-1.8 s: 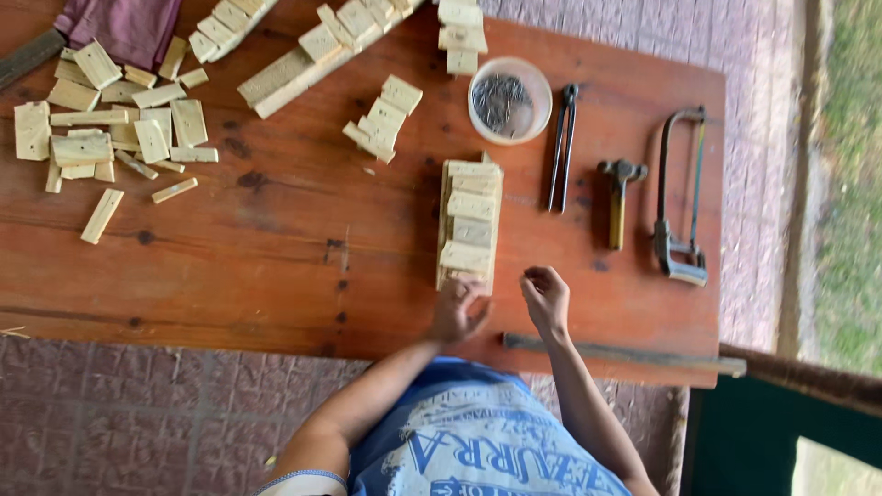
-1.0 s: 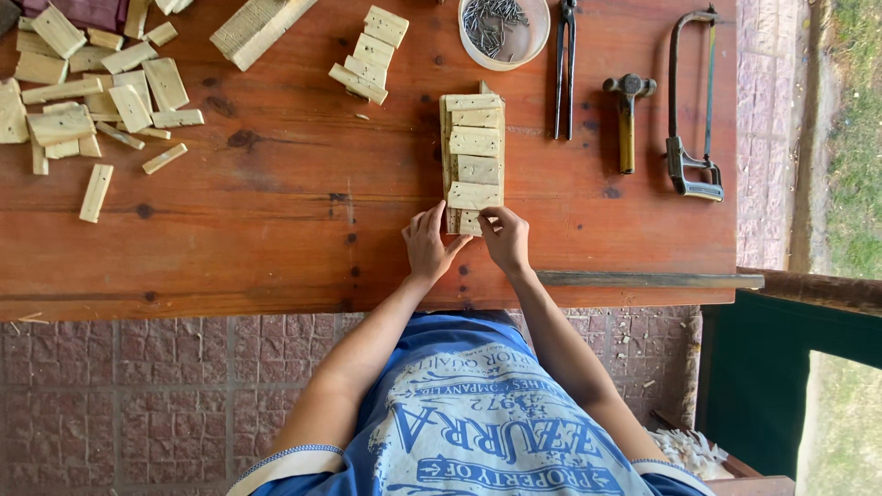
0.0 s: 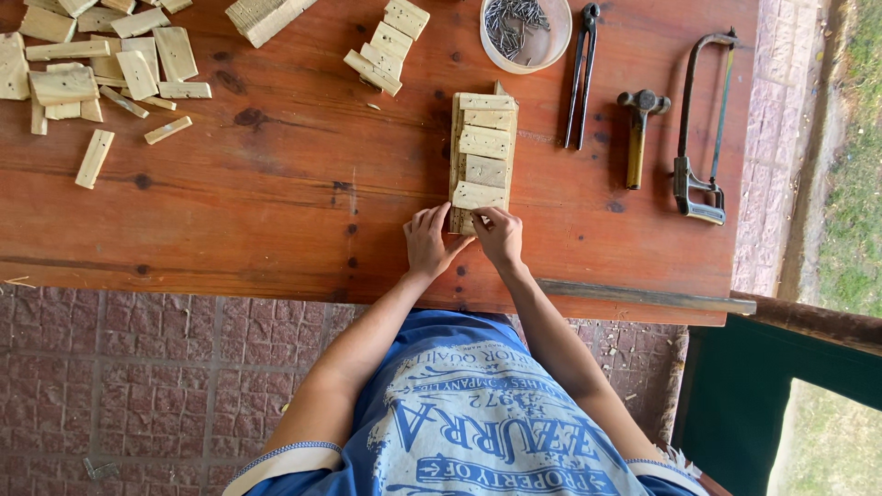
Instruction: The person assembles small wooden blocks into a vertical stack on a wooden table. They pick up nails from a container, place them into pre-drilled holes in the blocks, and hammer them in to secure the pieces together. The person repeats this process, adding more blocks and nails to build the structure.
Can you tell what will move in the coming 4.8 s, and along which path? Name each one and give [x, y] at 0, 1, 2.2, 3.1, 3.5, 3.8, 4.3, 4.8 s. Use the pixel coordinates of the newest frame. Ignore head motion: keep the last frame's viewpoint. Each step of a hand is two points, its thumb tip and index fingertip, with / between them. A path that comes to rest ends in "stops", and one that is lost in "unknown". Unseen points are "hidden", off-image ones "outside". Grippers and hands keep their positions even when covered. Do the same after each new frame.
left hand: [474, 239]/[449, 202] [473, 238]/[449, 204] [470, 239]/[449, 204] [464, 226]/[457, 207] [465, 205]/[464, 199] [459, 207]/[460, 201] [462, 201]/[460, 198] [472, 207]/[469, 205]
right hand: [476, 215]/[472, 211] [474, 218]/[472, 215] [468, 212]/[462, 200] [469, 209]/[467, 205] [468, 210]/[467, 205] [467, 212]/[465, 207] [466, 209]/[465, 206] [474, 212]/[471, 192]

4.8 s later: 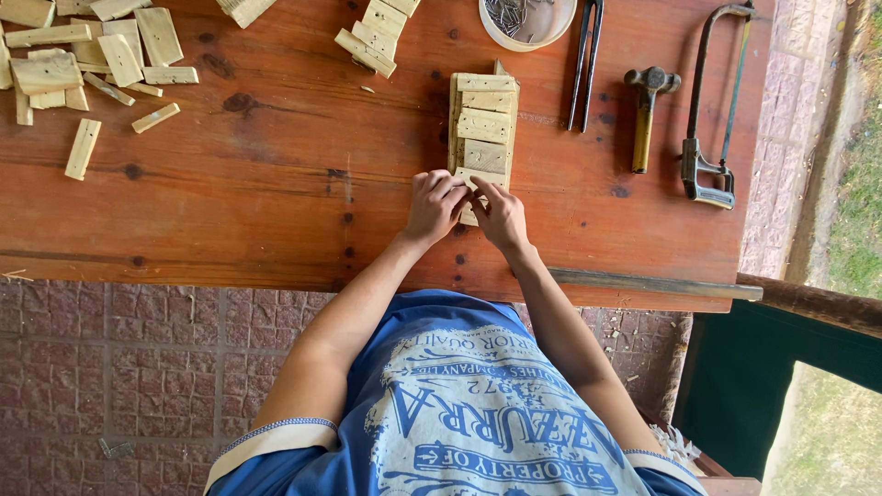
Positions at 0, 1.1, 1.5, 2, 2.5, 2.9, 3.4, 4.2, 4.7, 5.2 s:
left hand: [472, 195]/[469, 194] [473, 224]/[463, 183] [474, 224]/[464, 182] [475, 224]/[463, 183] [476, 224]/[464, 181] [471, 225]/[465, 183] [474, 231]/[462, 191] [470, 232]/[461, 195] [499, 212]/[498, 191] [642, 181]/[643, 163]
right hand: [474, 200]/[471, 179] [474, 200]/[471, 195] [478, 199]/[477, 191] [476, 201]/[475, 195] [472, 201]/[471, 198] [469, 202]/[468, 198] [467, 206]/[466, 204] [467, 205]/[468, 201] [482, 206]/[485, 182] [638, 178]/[644, 172]

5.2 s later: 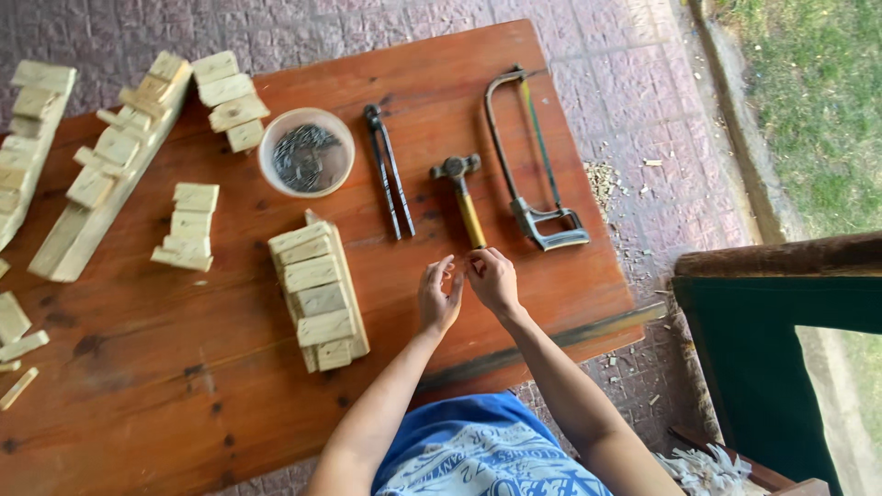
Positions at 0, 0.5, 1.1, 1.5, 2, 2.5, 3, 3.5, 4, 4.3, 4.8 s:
ball-peen hammer with yellow handle: [463, 196] [458, 188] [465, 206] [436, 301] [387, 335] [378, 353] [367, 349] [368, 349] [357, 352] stops
small steel nail: hidden hidden hidden hidden [296, 359] [307, 350] stops
left hand: [460, 274]/[453, 258] [458, 247]/[453, 232] [454, 246]/[454, 242] [375, 345]/[377, 343] [303, 367]/[294, 359] [314, 360]/[302, 351] [312, 350]/[309, 351] stops
right hand: [467, 266]/[468, 259] [446, 219]/[471, 204] [461, 229]/[472, 235] [433, 327]/[431, 330] [370, 371]/[369, 357] [365, 392]/[361, 379] [364, 390]/[358, 378] [371, 384]/[366, 374] [364, 380]/[366, 373] stops

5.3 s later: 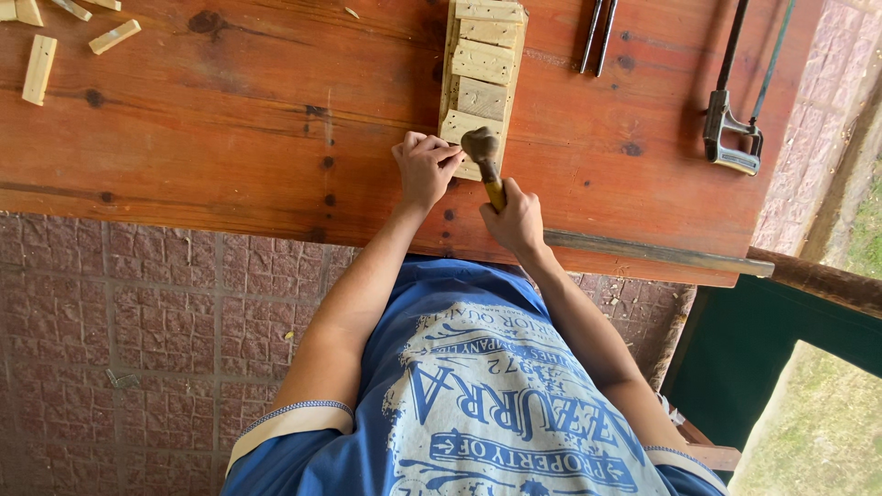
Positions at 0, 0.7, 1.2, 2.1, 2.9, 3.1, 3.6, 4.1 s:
ball-peen hammer with yellow handle: [491, 178] [489, 180] [493, 170] [484, 177] [523, 186] [528, 184] [523, 174] [499, 177]
left hand: [463, 153]/[461, 152] [462, 153]/[461, 152] [460, 152]/[460, 151] [461, 153]/[459, 150] [467, 176]/[439, 134] [472, 182]/[441, 133] [472, 182]/[440, 134] [471, 183]/[428, 132]
right hand: [493, 208]/[500, 200] [493, 208]/[501, 201] [494, 206]/[502, 198] [488, 207]/[498, 199] [515, 215]/[517, 214] [515, 216]/[515, 212] [505, 199]/[507, 195] [496, 201]/[502, 195]

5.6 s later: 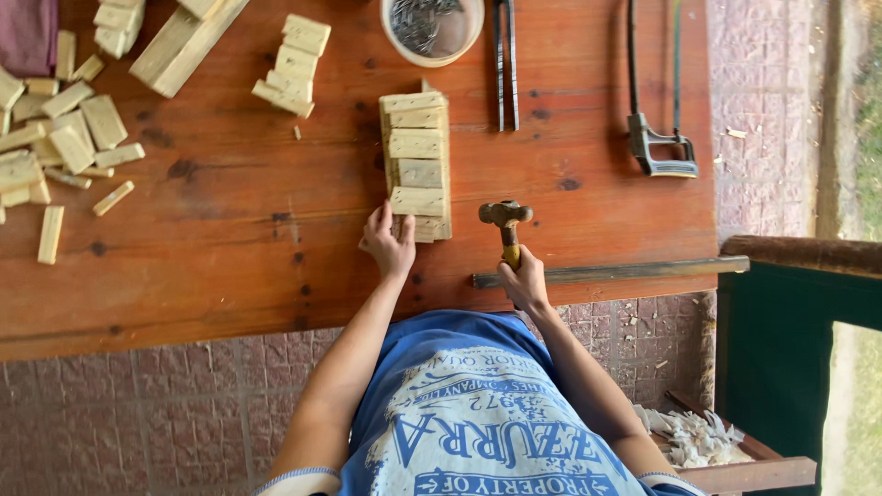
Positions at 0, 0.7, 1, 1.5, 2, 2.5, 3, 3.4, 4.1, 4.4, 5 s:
ball-peen hammer with yellow handle: [509, 238] [540, 201] [549, 181] [573, 132] [565, 60] [567, 49] [573, 53] stops
left hand: [412, 218]/[390, 202] [416, 218]/[390, 200] [481, 213]/[470, 190] [551, 188]/[548, 169] [558, 182]/[548, 162] [559, 182]/[547, 163] [540, 200]/[544, 174] [519, 205]/[520, 204] [441, 232]/[443, 229] [472, 255]/[473, 256] [625, 315]/[625, 315]
right hand: [504, 265]/[504, 259] [538, 225]/[537, 221] [551, 211]/[547, 198] [576, 157]/[587, 136] [563, 83]/[583, 61] [566, 78]/[588, 49] [539, 177]/[543, 164] [529, 200]/[529, 193] [461, 225]/[459, 208] [474, 246]/[478, 232] [627, 328]/[632, 317]

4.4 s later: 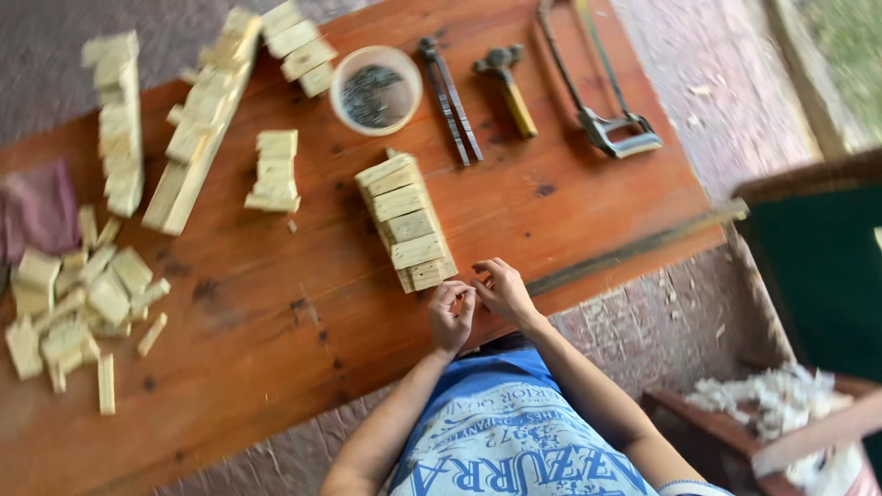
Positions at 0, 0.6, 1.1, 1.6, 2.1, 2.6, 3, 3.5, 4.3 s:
metal hacksaw: [593, 76] [593, 76] [593, 76] [593, 76] [593, 76] [593, 76] [591, 71] [693, 59] [876, 157]
left hand: [472, 290]/[474, 291] [636, 300]/[635, 300] [729, 285]/[728, 284] [757, 223]/[752, 210] [745, 191]/[724, 184] [735, 194]/[717, 185] [742, 194]/[712, 183] [728, 193]/[714, 184] [754, 219]/[740, 203]
right hand: [473, 280]/[474, 267] [647, 312]/[649, 299] [739, 307]/[737, 297] [774, 241]/[775, 228] [762, 196]/[753, 183] [695, 163]/[688, 147] [631, 166]/[621, 141] [754, 123]/[765, 119] outside

